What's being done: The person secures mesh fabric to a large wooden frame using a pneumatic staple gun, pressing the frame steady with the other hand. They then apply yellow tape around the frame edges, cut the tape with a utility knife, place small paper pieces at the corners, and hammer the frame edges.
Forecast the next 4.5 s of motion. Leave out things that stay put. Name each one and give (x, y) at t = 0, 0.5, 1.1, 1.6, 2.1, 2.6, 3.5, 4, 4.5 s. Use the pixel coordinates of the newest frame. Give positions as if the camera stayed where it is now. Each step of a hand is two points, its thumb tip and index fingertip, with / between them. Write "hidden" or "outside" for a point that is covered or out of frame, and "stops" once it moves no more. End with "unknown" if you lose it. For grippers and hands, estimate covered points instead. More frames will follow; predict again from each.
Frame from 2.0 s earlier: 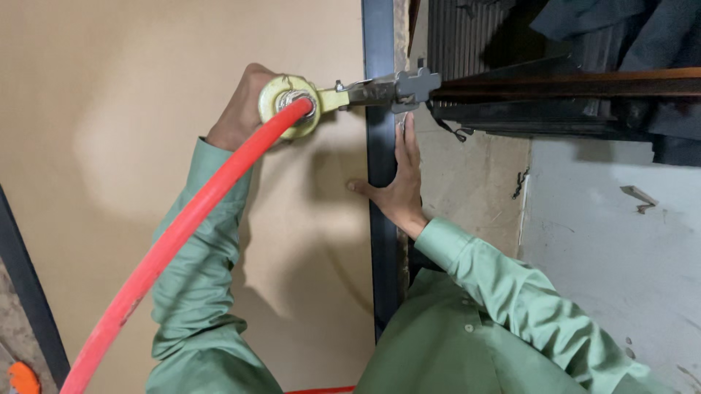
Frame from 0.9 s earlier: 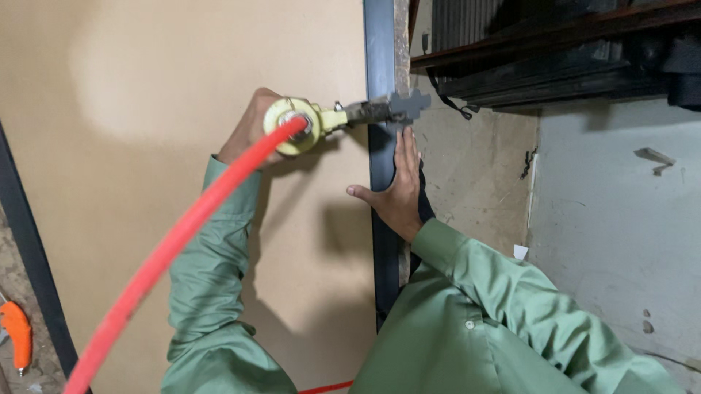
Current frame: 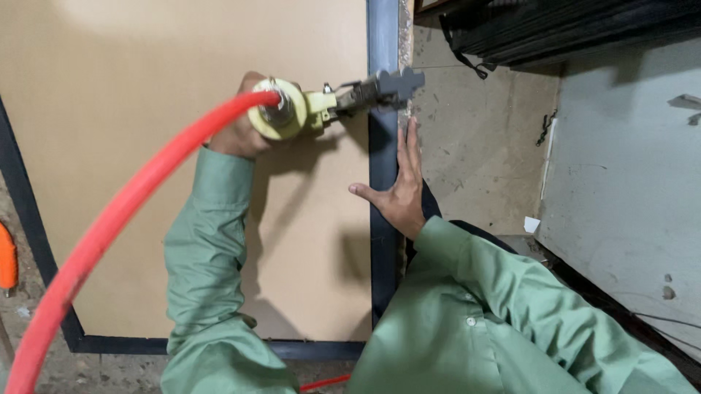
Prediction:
yellow-green pneumatic staple gun with red hose: (318, 104) (322, 184) (321, 239) (323, 260) (324, 335) (326, 339) (295, 297) (280, 313) (153, 242)
left hand: (297, 127)/(295, 112) (303, 203)/(303, 196) (310, 255)/(305, 253) (308, 284)/(303, 273) (314, 353)/(303, 344) (314, 357)/(309, 345) (320, 311)/(313, 309) (306, 276)/(295, 285) (159, 197)/(153, 211)
right hand: (353, 188)/(402, 125) (353, 213)/(398, 153) (358, 262)/(404, 216) (357, 302)/(400, 249) (363, 323)/(392, 276) (367, 312)/(399, 267) (374, 317)/(385, 274) (377, 284)/(301, 268) (186, 215)/(178, 207)

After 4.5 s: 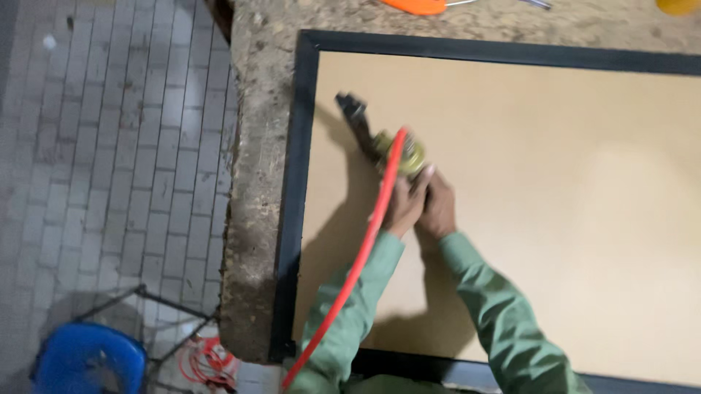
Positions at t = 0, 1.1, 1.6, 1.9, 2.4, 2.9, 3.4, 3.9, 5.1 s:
yellow-green pneumatic staple gun with red hose: (386, 144) (357, 54) (358, 50) (355, 55) (352, 68) (357, 74) (357, 120) (347, 158) (326, 195)
left hand: (431, 169)/(412, 150) (400, 28)/(383, 27) (403, 33)/(363, 15) (402, 36)/(369, 26) (398, 68)/(370, 69) (397, 81)/(364, 69) (392, 134)/(369, 123) (381, 171)/(369, 164) (375, 196)/(350, 197)
right hand: (411, 187)/(416, 179) (385, 60)/(399, 56) (390, 68)/(398, 57) (390, 65)/(399, 62) (384, 90)/(393, 88) (387, 99)/(393, 93) (396, 124)/(402, 130) (380, 178)/(385, 168) (363, 197)/(367, 198)

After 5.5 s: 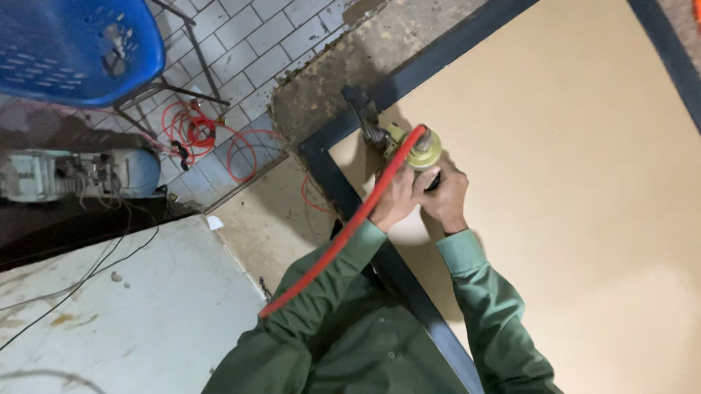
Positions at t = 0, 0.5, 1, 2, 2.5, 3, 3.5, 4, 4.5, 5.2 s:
yellow-green pneumatic staple gun with red hose: (396, 140) (389, 138) (375, 137) outside outside outside outside (590, 23) (606, 40) (657, 108)
left hand: (421, 175)/(432, 160) (426, 169)/(411, 152) (375, 165)/(372, 157) (551, 14)/outside (549, 16)/outside (533, 10)/outside (544, 11)/outside (562, 56)/(577, 43) (578, 71)/(590, 59) (629, 133)/(638, 130)
right hand: (422, 170)/(425, 155) (415, 166)/(419, 150) (464, 201)/(498, 168) (562, 87)/(644, 64) (559, 85)/(642, 65) (565, 80)/(645, 62) (561, 81)/(641, 64) (563, 81)/(639, 63) (552, 83)/(627, 56) (605, 137)/(667, 133)

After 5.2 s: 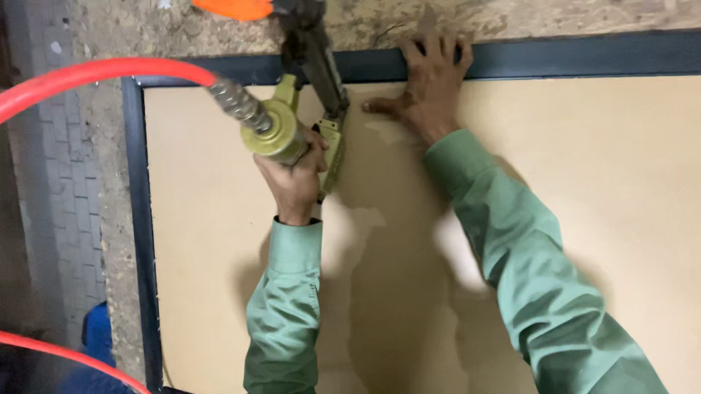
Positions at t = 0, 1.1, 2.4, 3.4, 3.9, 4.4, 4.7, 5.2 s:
yellow-green pneumatic staple gun with red hose: (298, 109) (445, 115) outside outside (441, 292) outside outside outside
left hand: (314, 144)/(312, 138) (396, 153)/(395, 137) (605, 159)/(616, 147) (670, 142)/(687, 132) (411, 315)/(403, 291) (26, 390)/outside (11, 147)/outside (157, 11)/outside
right hand: (365, 108)/(401, 43) (431, 111)/(467, 40) (592, 110)/(660, 27) (662, 116)/outside (690, 101)/outside unknown

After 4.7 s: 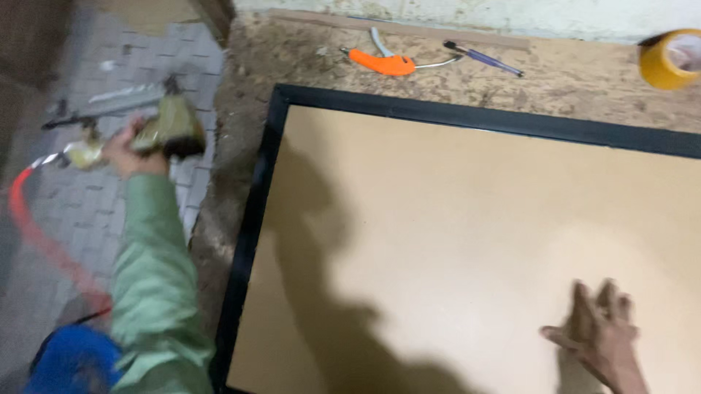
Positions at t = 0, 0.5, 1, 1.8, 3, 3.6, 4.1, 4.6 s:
yellow-green pneumatic staple gun with red hose: (137, 126) (285, 46) (311, 55) hidden hidden hidden hidden hidden
left hand: (144, 137)/(127, 123) (290, 62)/(278, 47) unknown
right hand: (556, 337)/(575, 290) (524, 351)/(575, 293) (495, 341)/(543, 283) (477, 289)/(492, 269) outside outside outside outside

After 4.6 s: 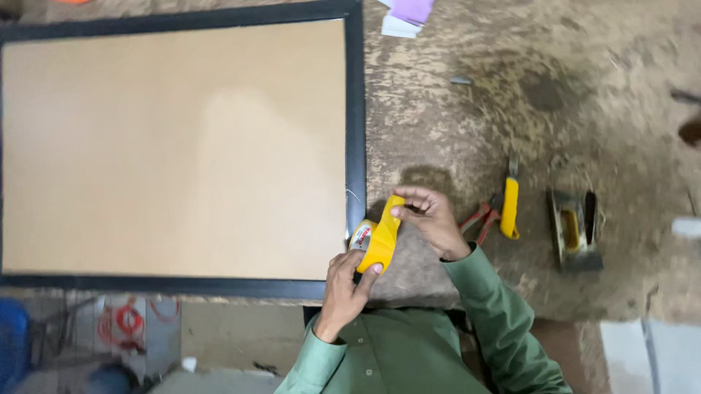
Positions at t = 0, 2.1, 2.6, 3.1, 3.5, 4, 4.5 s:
yellow tape roll: (371, 245) (344, 339) (346, 328) (355, 333) (354, 329) stops
left hand: (377, 267)/(368, 260) (356, 330)/(340, 332) (354, 327)/(345, 320) (352, 313)/(351, 320) (352, 306)/(350, 311) (341, 307)/(342, 310) (340, 307)/(337, 308)

